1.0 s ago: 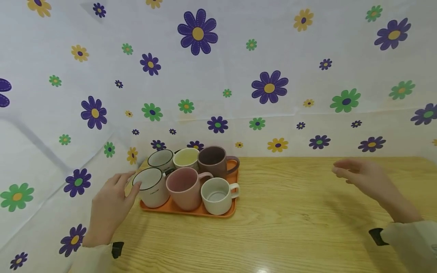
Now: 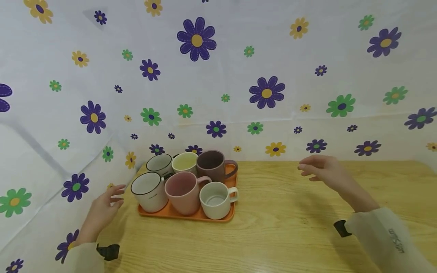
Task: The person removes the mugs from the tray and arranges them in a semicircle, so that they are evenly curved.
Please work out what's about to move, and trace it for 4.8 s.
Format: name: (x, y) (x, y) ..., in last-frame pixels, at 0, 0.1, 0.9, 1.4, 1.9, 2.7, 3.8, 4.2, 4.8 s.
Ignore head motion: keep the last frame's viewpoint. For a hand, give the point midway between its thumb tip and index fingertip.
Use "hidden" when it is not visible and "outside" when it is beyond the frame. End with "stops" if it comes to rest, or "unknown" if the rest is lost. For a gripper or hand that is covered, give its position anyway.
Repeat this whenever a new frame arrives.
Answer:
left hand: (129, 191) (130, 192) (144, 200) (147, 205) stops
right hand: (297, 164) (294, 164) (274, 164) (264, 165) (253, 170) (239, 177) (230, 190) stops

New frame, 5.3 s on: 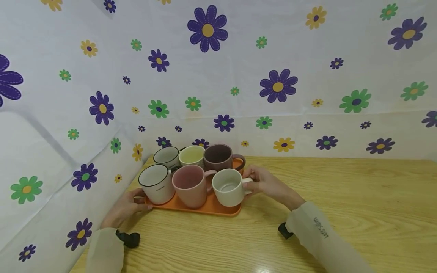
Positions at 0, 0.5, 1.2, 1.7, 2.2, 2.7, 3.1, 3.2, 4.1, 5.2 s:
small white ribbed mug: (228, 187) (239, 184) (250, 181) (259, 184) (267, 188) (270, 193) stops
right hand: (243, 181) (253, 180) (266, 177) (275, 179) (282, 181) (285, 186) (286, 188) (287, 188) (286, 181) (294, 196)

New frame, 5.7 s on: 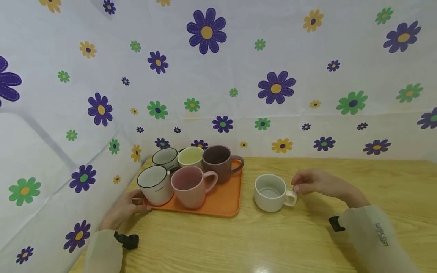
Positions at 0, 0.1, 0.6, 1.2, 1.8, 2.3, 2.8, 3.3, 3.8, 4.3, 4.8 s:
right hand: (291, 186) (291, 178) (273, 153) (250, 148) (235, 153) (229, 158) (221, 165) (217, 171) (215, 172) (215, 175) (207, 183)

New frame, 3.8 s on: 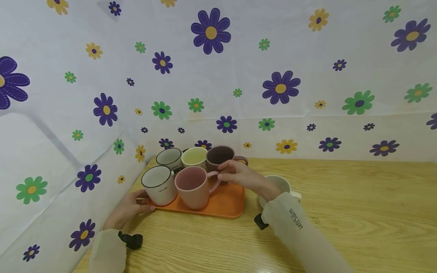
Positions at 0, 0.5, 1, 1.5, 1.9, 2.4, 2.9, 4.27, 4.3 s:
pink mug: (193, 188) (191, 188) (192, 188) (193, 188) (195, 187) (201, 180) (206, 170) (238, 154) (238, 153)
right hand: (219, 172) (219, 175) (210, 183) (210, 182) (212, 179) (218, 173) (223, 165) (256, 150) (257, 149)

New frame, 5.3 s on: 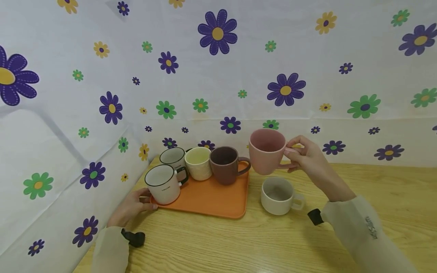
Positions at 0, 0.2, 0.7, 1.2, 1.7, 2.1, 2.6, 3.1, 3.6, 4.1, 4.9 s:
pink mug: (267, 151) (271, 152) (278, 153) (285, 156) (290, 162) (291, 168) stops
right hand: (283, 149) (287, 149) (295, 151) (301, 155) (305, 161) (306, 166) (306, 171) stops

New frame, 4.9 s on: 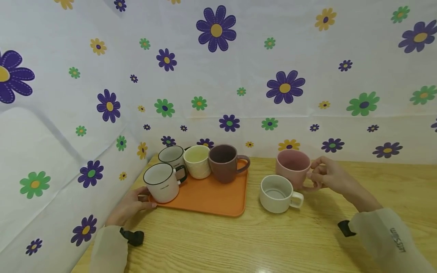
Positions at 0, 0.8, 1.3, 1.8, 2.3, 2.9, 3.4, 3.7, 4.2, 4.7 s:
right hand: (307, 170) (284, 140) (259, 140) (238, 149) (223, 159) (211, 165) (204, 169) (197, 170) (191, 171) (188, 169)

